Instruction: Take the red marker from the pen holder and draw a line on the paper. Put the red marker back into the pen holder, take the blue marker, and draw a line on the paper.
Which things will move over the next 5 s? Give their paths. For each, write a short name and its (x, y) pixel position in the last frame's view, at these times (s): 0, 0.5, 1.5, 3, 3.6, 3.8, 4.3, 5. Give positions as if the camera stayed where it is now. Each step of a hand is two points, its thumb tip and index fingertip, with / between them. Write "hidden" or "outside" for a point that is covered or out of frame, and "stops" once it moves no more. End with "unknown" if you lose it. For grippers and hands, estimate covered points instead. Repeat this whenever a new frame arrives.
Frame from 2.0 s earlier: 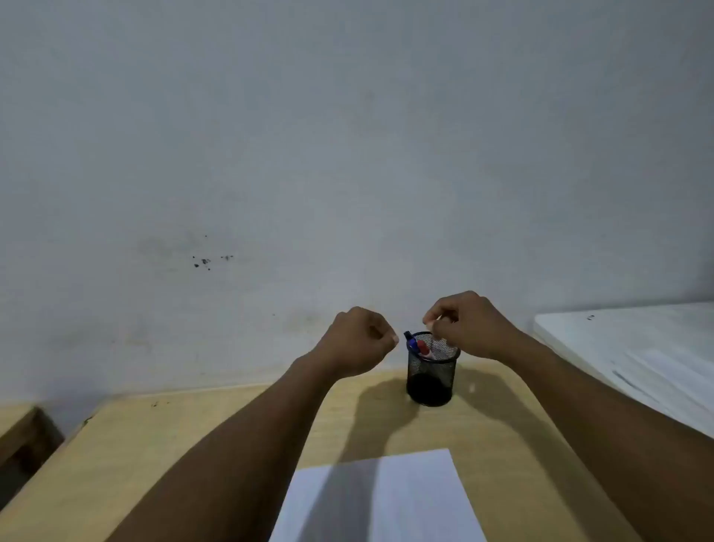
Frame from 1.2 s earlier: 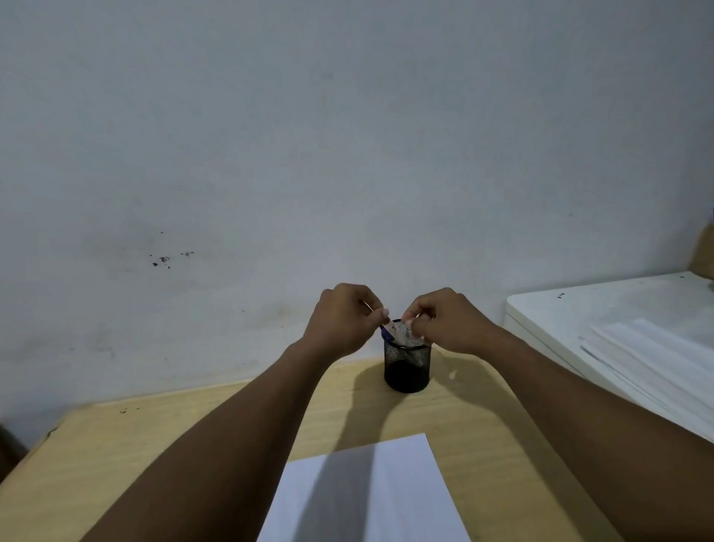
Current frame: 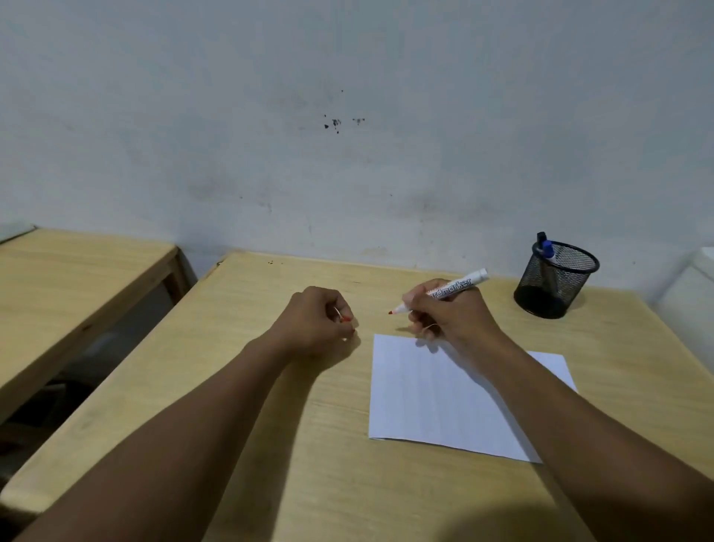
red marker: (442, 292) (425, 315) (424, 315) (542, 220) (556, 268) stops
blue marker: (550, 266) (550, 266) (550, 266) (550, 266) (550, 266) (550, 266) (555, 262) (451, 215)
red marker cap: (347, 321) (350, 328) (350, 328) (521, 209) (557, 253) stops
blue marker cap: (548, 249) (548, 249) (548, 249) (548, 249) (548, 249) (548, 249) (495, 234) (406, 208)
left hand: (349, 325)/(349, 323) (384, 359)/(363, 313) (381, 358)/(363, 319) (531, 204)/(521, 212) (541, 252)/(550, 238) (547, 243)/(554, 242) (562, 234)/(560, 234) (398, 203)/(402, 210)
right hand: (406, 300)/(410, 302) (390, 319)/(396, 326) (388, 320)/(394, 327) (559, 217)/(558, 256) (599, 249)/(595, 259) (598, 249)/(590, 256) (595, 243)/(583, 249) (442, 194)/(427, 228)

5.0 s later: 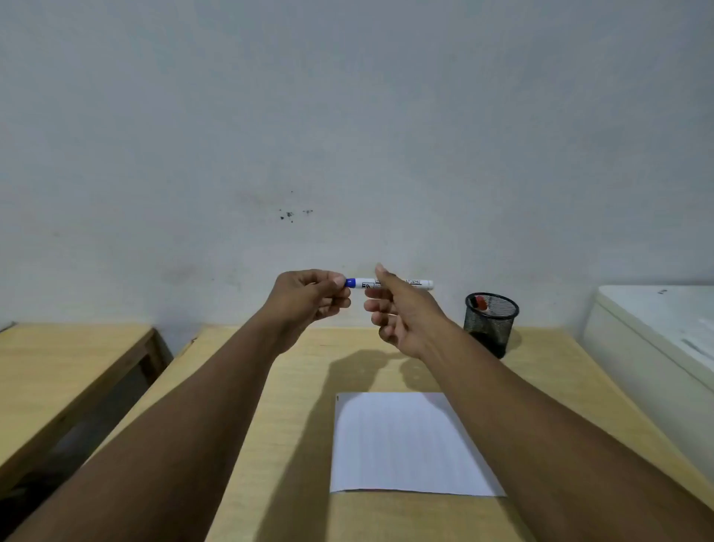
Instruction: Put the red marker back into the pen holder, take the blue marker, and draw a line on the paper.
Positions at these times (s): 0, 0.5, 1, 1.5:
blue marker: (386, 284) (379, 335) (380, 367) (377, 370)
blue marker cap: (347, 283) (309, 381) (316, 393) (316, 392)
left hand: (339, 280)/(344, 284) (302, 377)/(303, 381) (343, 410)/(323, 387) (348, 417)/(325, 383)
right hand: (373, 269)/(366, 297) (351, 344)/(355, 351) (353, 380)/(357, 383) (347, 385)/(352, 388)

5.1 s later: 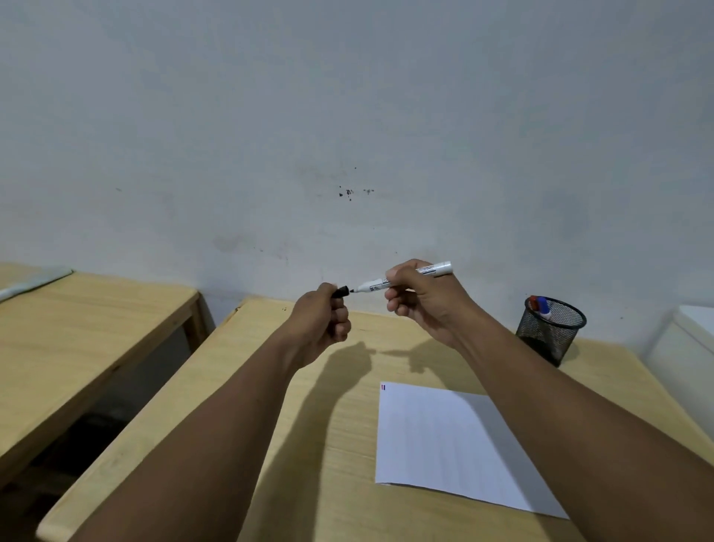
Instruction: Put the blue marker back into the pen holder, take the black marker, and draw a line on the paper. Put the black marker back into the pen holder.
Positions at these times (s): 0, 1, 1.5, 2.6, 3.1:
black marker: (402, 278) (431, 369) (428, 370) (533, 284) (538, 281)
black marker cap: (340, 293) (364, 379) (364, 378) (470, 281) (493, 281)
left hand: (334, 291)/(335, 301) (391, 399)/(366, 373) (391, 399)/(366, 376) (469, 274)/(466, 290) (493, 267)/(487, 298)
right hand: (389, 279)/(391, 280) (402, 377)/(403, 380) (400, 381)/(403, 382) (508, 276)/(504, 278) (519, 264)/(508, 285)

